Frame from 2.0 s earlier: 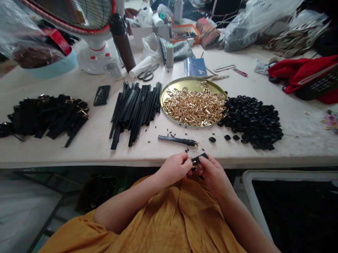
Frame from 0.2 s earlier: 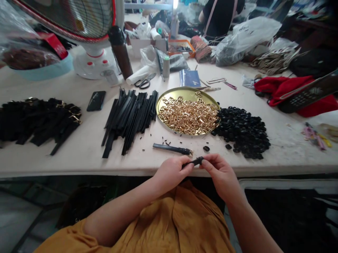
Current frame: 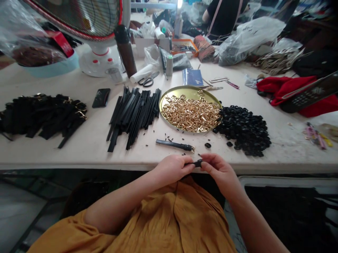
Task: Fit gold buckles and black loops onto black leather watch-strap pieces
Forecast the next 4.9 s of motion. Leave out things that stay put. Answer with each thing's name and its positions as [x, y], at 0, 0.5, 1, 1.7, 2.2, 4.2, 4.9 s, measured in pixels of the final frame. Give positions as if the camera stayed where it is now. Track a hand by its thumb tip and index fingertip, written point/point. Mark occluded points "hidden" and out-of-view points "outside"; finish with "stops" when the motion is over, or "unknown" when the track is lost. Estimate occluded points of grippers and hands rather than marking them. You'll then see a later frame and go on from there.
black leather strap with gold buckle: [196, 164] [196, 164] [195, 167] [194, 168] [195, 173] [176, 136] [176, 136]
left hand: [195, 165]/[192, 171] [191, 167]/[195, 159] [192, 166]/[192, 156] [190, 172]/[191, 173] [191, 178]/[195, 177] unknown
right hand: [200, 163]/[200, 159] [199, 164]/[196, 165] unknown

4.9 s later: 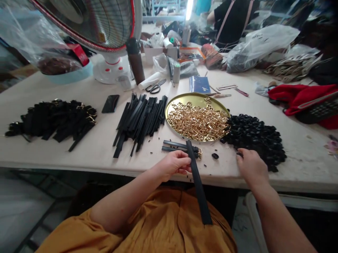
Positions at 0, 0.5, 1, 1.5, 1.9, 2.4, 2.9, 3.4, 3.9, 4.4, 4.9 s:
black leather strap: [198, 181] [194, 177] [190, 156] [198, 164] [197, 164] [186, 178] [198, 168] [198, 173] [198, 175] [197, 174] [197, 171]
small black loop: [239, 154] [224, 157] [214, 161] [229, 163] [227, 159] [225, 156] stops
small black loop: [215, 156] [215, 156] [215, 156] [215, 156] [215, 153] [212, 161] [207, 166] [206, 171] [205, 174] [205, 174] [200, 171]
left hand: [193, 162]/[189, 160] [195, 158]/[191, 157] [197, 162]/[197, 159] [197, 166]/[192, 173] [196, 166]/[193, 173] [199, 166]/[200, 170] [198, 168]/[196, 176] [196, 174]/[195, 181] [193, 174]/[191, 182] [194, 173]/[192, 180] [196, 172]/[193, 176]
right hand: [238, 155]/[238, 150] [222, 158]/[225, 161] [217, 159]/[212, 155] [228, 160]/[227, 159] [217, 155]/[217, 152] [211, 162]/[213, 164] [207, 167]/[205, 164] [205, 172]/[204, 170] [208, 175]/[201, 170] [204, 172]/[200, 173] [203, 172]/[200, 173]

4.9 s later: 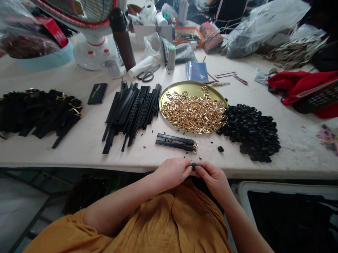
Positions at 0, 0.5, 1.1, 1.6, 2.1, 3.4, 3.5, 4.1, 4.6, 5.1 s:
black leather strap: [192, 166] [190, 150] [186, 143] [185, 139] [189, 147] [193, 162] [193, 163] [188, 161] [189, 162] [189, 166]
gold buckle: hidden hidden [209, 121] [198, 142] [196, 150] [202, 157] [201, 157] [195, 159] [195, 158] [196, 161]
left hand: [190, 167]/[188, 171] [187, 152]/[190, 153] [183, 147]/[183, 153] [193, 144]/[191, 144] [192, 151]/[191, 150] [190, 165]/[190, 170] [190, 165]/[191, 170] [188, 164]/[190, 169] [189, 166]/[187, 170] [188, 170]/[188, 174]
right hand: [198, 166]/[194, 167] [196, 150]/[193, 153] [211, 122]/[209, 120] [203, 138]/[201, 133] [192, 147]/[194, 148] [203, 158]/[202, 156] [202, 158]/[202, 156] [194, 161]/[193, 154] [195, 160]/[190, 152] [197, 161]/[191, 156]

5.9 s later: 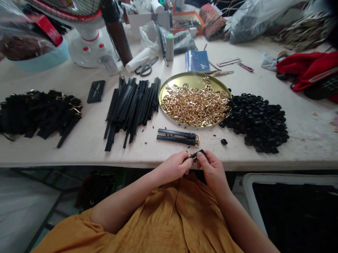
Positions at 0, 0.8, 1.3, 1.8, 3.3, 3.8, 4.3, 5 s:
black leather strap: [195, 155] [195, 163] [197, 157] [200, 157] [201, 160] [201, 157] [202, 161] [202, 160]
gold buckle: [194, 160] [194, 167] [196, 161] [198, 161] [198, 167] [198, 161] [197, 157] [197, 157]
right hand: [198, 153]/[197, 160] [199, 158]/[201, 164] [200, 157]/[202, 162] [199, 158]/[200, 163] [199, 164]/[199, 166] [201, 160]/[201, 164] [201, 165]/[201, 166] [203, 165]/[201, 163]

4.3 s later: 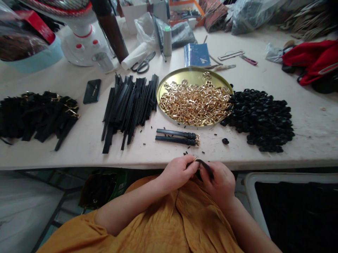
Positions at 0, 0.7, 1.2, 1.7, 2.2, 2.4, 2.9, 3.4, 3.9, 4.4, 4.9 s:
black leather strap: [202, 164] [202, 162] [202, 157] [201, 158] [200, 157] [200, 158] [201, 159] [200, 161] [201, 159] [199, 159] [197, 154]
left hand: [199, 163]/[194, 172] [200, 163]/[194, 172] [200, 162]/[196, 171] [200, 163]/[198, 171] [198, 166]/[198, 170] [198, 166]/[196, 166] [198, 165]/[197, 166] [193, 165]/[195, 166] [195, 164]/[194, 165] [195, 165]/[194, 166] [194, 161]/[196, 162]
right hand: [201, 167]/[201, 168] [203, 167]/[201, 166] [203, 159]/[203, 161] [205, 158]/[204, 162] [201, 159]/[200, 162] [200, 160]/[199, 164] [204, 159]/[199, 160] [200, 164]/[197, 163] [203, 163]/[199, 159] [199, 165]/[201, 162] [203, 159]/[200, 157]

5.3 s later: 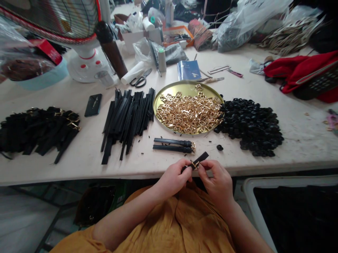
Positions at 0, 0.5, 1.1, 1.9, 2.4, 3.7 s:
black leather strap: [194, 164] [191, 169] [195, 168] [170, 161] stops
gold buckle: [195, 165] [196, 166] [194, 168] [214, 161] [213, 163] [202, 170]
left hand: [192, 168]/[194, 169] [194, 169]/[194, 171] [192, 173]/[191, 176] [178, 161]/[177, 162] [181, 159]/[180, 154] [202, 174]/[196, 173]
right hand: [200, 165]/[200, 166] [200, 166]/[197, 160] [191, 173]/[189, 166] [210, 164]/[209, 154] [209, 166]/[207, 157] [203, 171]/[202, 165]

